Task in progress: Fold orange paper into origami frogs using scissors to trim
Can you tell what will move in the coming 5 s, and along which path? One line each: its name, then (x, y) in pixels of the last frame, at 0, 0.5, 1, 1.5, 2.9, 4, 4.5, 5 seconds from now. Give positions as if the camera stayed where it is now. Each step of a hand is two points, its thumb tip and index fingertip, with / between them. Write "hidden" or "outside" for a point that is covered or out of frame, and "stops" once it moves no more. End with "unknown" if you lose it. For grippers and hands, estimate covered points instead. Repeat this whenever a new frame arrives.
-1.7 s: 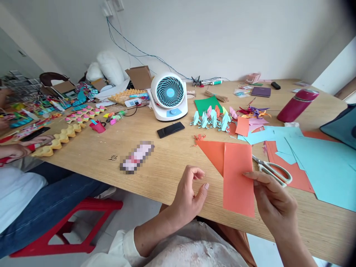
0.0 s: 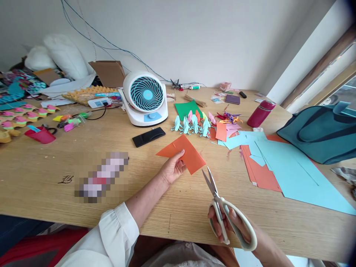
folded orange paper: (184, 152) (185, 154) (187, 154) (186, 152) (189, 154) (191, 157) (191, 159) (191, 161)
white-handled scissors: (224, 209) (221, 202) (214, 199) (217, 203) (216, 207) (213, 204) (212, 204) (211, 201)
left hand: (185, 151)/(185, 148) (187, 154)/(189, 150) (197, 163)/(199, 161) (198, 161)/(197, 161) (197, 166)/(199, 161) (196, 165)/(199, 160) (193, 161)/(194, 158) (194, 163)/(195, 158)
right hand: (227, 208)/(210, 217) (227, 200)/(207, 213) (217, 198)/(200, 203) (222, 201)/(201, 205) (219, 206)/(201, 214) (217, 204)/(198, 212) (216, 204)/(199, 212) unknown

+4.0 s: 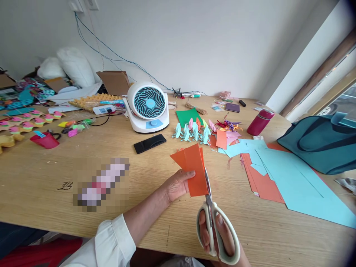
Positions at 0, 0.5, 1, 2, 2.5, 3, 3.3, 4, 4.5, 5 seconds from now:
folded orange paper: (192, 165) (191, 167) (192, 169) (194, 171) (192, 174) (192, 176) (194, 177) (193, 177) (189, 170) (185, 171)
white-handled scissors: (213, 215) (212, 215) (211, 212) (210, 208) (208, 211) (207, 212) (207, 213) (207, 209) (205, 214) (235, 217)
left hand: (196, 173)/(200, 168) (193, 169)/(194, 166) (194, 171)/(196, 166) (196, 174)/(200, 169) (194, 170)/(195, 167) (195, 171)/(197, 168) (196, 173)/(197, 169) (195, 172)/(197, 168) (190, 166)/(192, 158) (188, 164)/(190, 160)

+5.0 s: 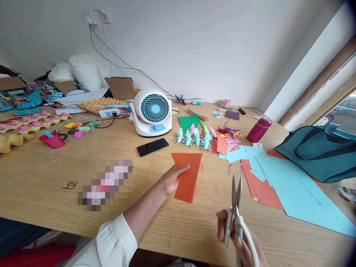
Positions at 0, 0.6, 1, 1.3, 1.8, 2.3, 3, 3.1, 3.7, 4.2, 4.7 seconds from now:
folded orange paper: (187, 174) (196, 181) (203, 166) (192, 164) (188, 159) (186, 160) (189, 162) (190, 162) (192, 165) stops
white-handled scissors: (236, 219) (227, 191) (232, 172) (234, 179) (209, 215) (207, 217) (210, 209) (210, 208) (216, 210) (218, 210) (219, 211)
left hand: (191, 167)/(192, 164) (199, 171)/(201, 183) (199, 174)/(204, 167) (194, 168)/(195, 164) (187, 162)/(187, 162) (187, 161)/(187, 162) (189, 164)/(190, 162) (189, 164)/(190, 163) (192, 169)/(193, 164) stops
right hand: (233, 232)/(222, 213) (217, 186)/(220, 182) (215, 174)/(221, 170) (225, 181)/(217, 179) (216, 215)/(194, 223) (213, 218)/(192, 226) (214, 207)/(191, 215) (214, 205)/(193, 212) (219, 207)/(200, 215) (220, 208)/(204, 220) (221, 206)/(206, 219)

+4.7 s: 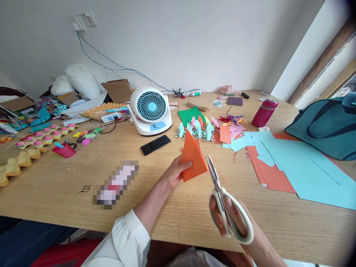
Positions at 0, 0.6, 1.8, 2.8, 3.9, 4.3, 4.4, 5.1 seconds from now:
folded orange paper: (193, 159) (196, 160) (209, 175) (212, 169) (209, 181) (207, 186) (206, 187) (201, 192)
white-handled scissors: (223, 200) (241, 177) (246, 174) stops
orange paper offcut strip: hidden hidden hidden (222, 156) (243, 156) stops
left hand: (194, 164)/(195, 156) (198, 166)/(198, 160) (210, 182)/(210, 180) (207, 176)/(206, 171) (196, 175)/(207, 172) (206, 187)/(206, 177) (205, 188)/(206, 178) (201, 188)/(212, 187)
right hand: (223, 196)/(211, 209) (241, 180)/(246, 185) (220, 163)/(214, 162) (226, 162)/(221, 163) (222, 182)/(214, 181) (222, 197)/(212, 193) (223, 196)/(213, 192) (220, 191)/(211, 178)

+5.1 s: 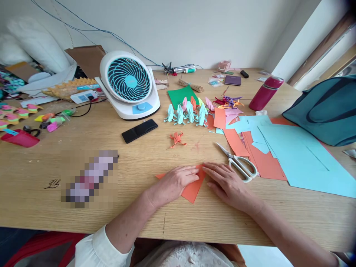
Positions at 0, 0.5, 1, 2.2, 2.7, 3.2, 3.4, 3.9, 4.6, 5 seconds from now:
folded orange paper: (189, 184) (189, 172) (188, 172) (192, 179) (192, 182) (193, 189) (194, 190) (190, 194) (193, 189) (196, 191)
left hand: (190, 180)/(201, 178) (199, 190)/(198, 171) (186, 179)/(180, 162) (188, 199)/(186, 191) (186, 200)/(185, 200) (193, 198)/(195, 191) (194, 197)/(198, 192) (188, 191)/(186, 191) (191, 201)/(191, 202) (196, 192)/(195, 200)
right hand: (210, 182)/(201, 169) (209, 185)/(205, 168) (211, 185)/(204, 167) (214, 179)/(209, 173) (215, 180)/(210, 175) (205, 191)/(202, 192) (205, 192)/(202, 193) (212, 187)/(209, 190) (220, 194)/(214, 195) (217, 192)/(213, 193)

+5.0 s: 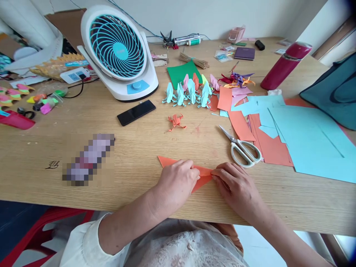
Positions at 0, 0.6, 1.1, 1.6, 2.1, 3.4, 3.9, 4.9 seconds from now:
folded orange paper: (194, 175) (188, 179) (188, 180) (188, 180) (194, 176) (193, 160) (183, 155) (174, 155)
left hand: (194, 176)/(192, 183) (181, 162)/(178, 172) (179, 163)/(179, 168) (179, 164)/(181, 165) (179, 163)/(181, 167) (190, 151)/(197, 151) (199, 159)/(203, 161) (207, 158)/(210, 162)
right hand: (215, 176)/(211, 177) (210, 169)/(212, 175) (209, 169)/(212, 174) (209, 170)/(211, 172) (212, 169)/(214, 159) (208, 149)/(208, 146) (207, 158)/(208, 153) (212, 158)/(211, 157)

